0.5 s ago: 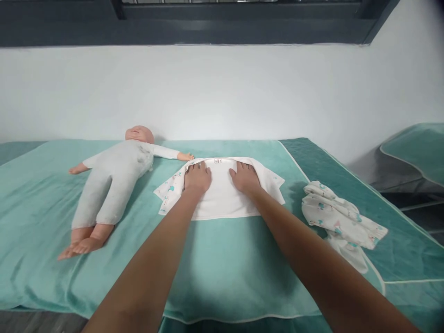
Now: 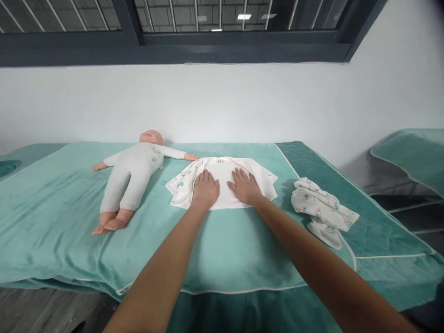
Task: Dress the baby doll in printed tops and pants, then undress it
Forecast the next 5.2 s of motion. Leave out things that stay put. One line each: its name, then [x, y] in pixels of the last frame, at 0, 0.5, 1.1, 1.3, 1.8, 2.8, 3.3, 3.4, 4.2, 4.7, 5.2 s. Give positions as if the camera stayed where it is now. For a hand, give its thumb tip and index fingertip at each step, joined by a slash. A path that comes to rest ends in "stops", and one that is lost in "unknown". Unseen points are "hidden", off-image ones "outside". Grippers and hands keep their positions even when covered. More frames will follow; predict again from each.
left hand: [217, 181]/[210, 173] [215, 188]/[214, 182] [211, 188]/[214, 184] [211, 188]/[213, 184] [210, 188]/[214, 184] [210, 189]/[214, 185] [204, 191]/[212, 186] [201, 191]/[209, 185] [184, 201]/[186, 195] [192, 198]/[193, 195] [174, 188]/[181, 181]
right hand: [229, 182]/[233, 172] [255, 183]/[254, 177] [281, 161]/[283, 160] [275, 165]/[276, 158] [277, 167]/[281, 168] [271, 170]/[270, 162] unknown

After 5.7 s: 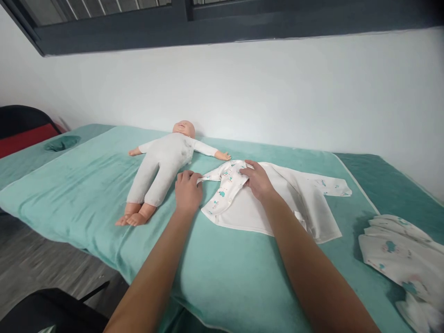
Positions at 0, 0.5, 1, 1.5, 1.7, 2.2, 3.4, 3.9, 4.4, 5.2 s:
printed baby top: [265, 199] [265, 199] [266, 199] [269, 199] [270, 199] [266, 198] [265, 198] [255, 201] stops
left hand: [199, 182]/[204, 176] [197, 172]/[207, 168] [220, 176]/[221, 179] [223, 224]/[233, 209] [217, 213]/[222, 208] [202, 205]/[202, 213] [221, 211]/[222, 201] [221, 228]/[224, 211] [215, 229]/[221, 219] unknown
right hand: [240, 170]/[244, 162] [236, 169]/[237, 163] [242, 168]/[241, 166] [246, 169]/[247, 166] [245, 165]/[246, 163] [229, 173]/[231, 165] [221, 179]/[229, 166] [270, 191]/[282, 182] [242, 182]/[247, 170] [196, 143]/[205, 138]

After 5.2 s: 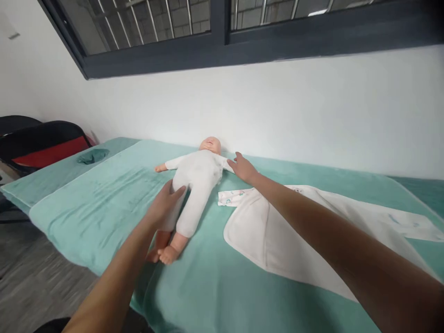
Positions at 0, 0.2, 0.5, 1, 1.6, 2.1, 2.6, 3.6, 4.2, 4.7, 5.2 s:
baby doll: [198, 173] [199, 172] [225, 169] [363, 230] [330, 226] [358, 238] [354, 234] [348, 229] [345, 229] [339, 219] [331, 208]
printed baby top: [312, 242] [312, 242] [312, 242] [312, 242] [280, 233] [286, 230] [285, 229] [284, 231] [282, 227] [283, 228] [317, 227]
right hand: [229, 160]/[236, 154] [210, 151]/[216, 152] [231, 140]/[240, 139] [352, 177]/[350, 166] [264, 199]/[265, 192] [278, 194]/[277, 189] [274, 194]/[280, 192] [271, 197]/[279, 197] [382, 196]/[373, 194] [377, 202]/[369, 195] [367, 199]/[355, 183]

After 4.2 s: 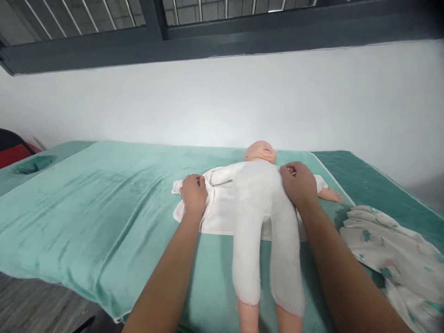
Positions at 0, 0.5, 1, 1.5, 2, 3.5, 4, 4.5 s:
baby doll: [261, 196] [256, 189] [244, 181] [242, 182] [240, 184] [235, 185] [231, 186] [229, 186]
printed baby top: [227, 205] [226, 205] [244, 198] [253, 194] [236, 193] [262, 203] hidden hidden
left hand: [201, 178]/[201, 179] [200, 177]/[199, 181] [220, 155]/[219, 162] [252, 152]/[247, 156] [180, 185]/[183, 169] [270, 163]/[279, 158] [266, 169]/[272, 165] [269, 174]/[269, 165]
right hand: [282, 167]/[281, 167] [280, 172]/[281, 169] [265, 170]/[270, 160] unknown

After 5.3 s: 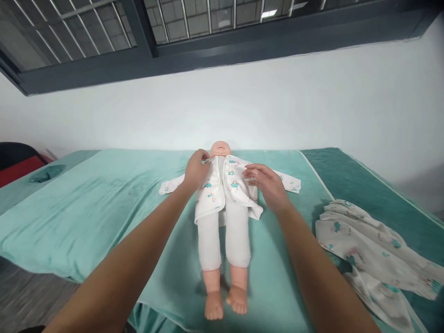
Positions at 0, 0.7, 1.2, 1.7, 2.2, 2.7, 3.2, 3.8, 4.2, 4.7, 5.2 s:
printed baby pants: [370, 252] [370, 252] [370, 252] [370, 252] [370, 252] [370, 252] [370, 252] [370, 252] [370, 252] [370, 252] [359, 249]
left hand: [207, 163]/[209, 161] [198, 220]/[202, 208] [199, 223]/[201, 212] [197, 223]/[202, 215] [193, 219]/[192, 210] [182, 197]/[188, 197] [177, 199]/[172, 195] [169, 203]/[165, 200] [191, 202]/[190, 196] [187, 208]/[188, 206] [189, 212]/[192, 208]
right hand: [253, 171]/[246, 169] [248, 207]/[252, 190] [253, 215]/[259, 215] [257, 212]/[259, 206] [255, 213]/[252, 198] [276, 189]/[271, 196] [295, 196]/[295, 208] unknown

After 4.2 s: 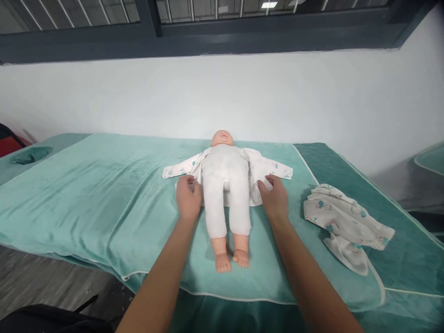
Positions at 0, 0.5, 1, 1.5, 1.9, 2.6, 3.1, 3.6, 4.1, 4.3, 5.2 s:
printed baby pants: [344, 220] [344, 220] [337, 221] [330, 222] [323, 223] [322, 218] [321, 218] [326, 224] [240, 243] [202, 248] [189, 259]
left hand: [194, 184]/[193, 179] [191, 189]/[191, 188] [193, 192]/[196, 189] [199, 206]/[205, 203] [202, 212]/[205, 211] [200, 208]/[202, 209] [196, 206]/[198, 202] [192, 199]/[195, 199] [241, 187]/[229, 153] [172, 158]/[178, 151] [181, 176]/[195, 173]

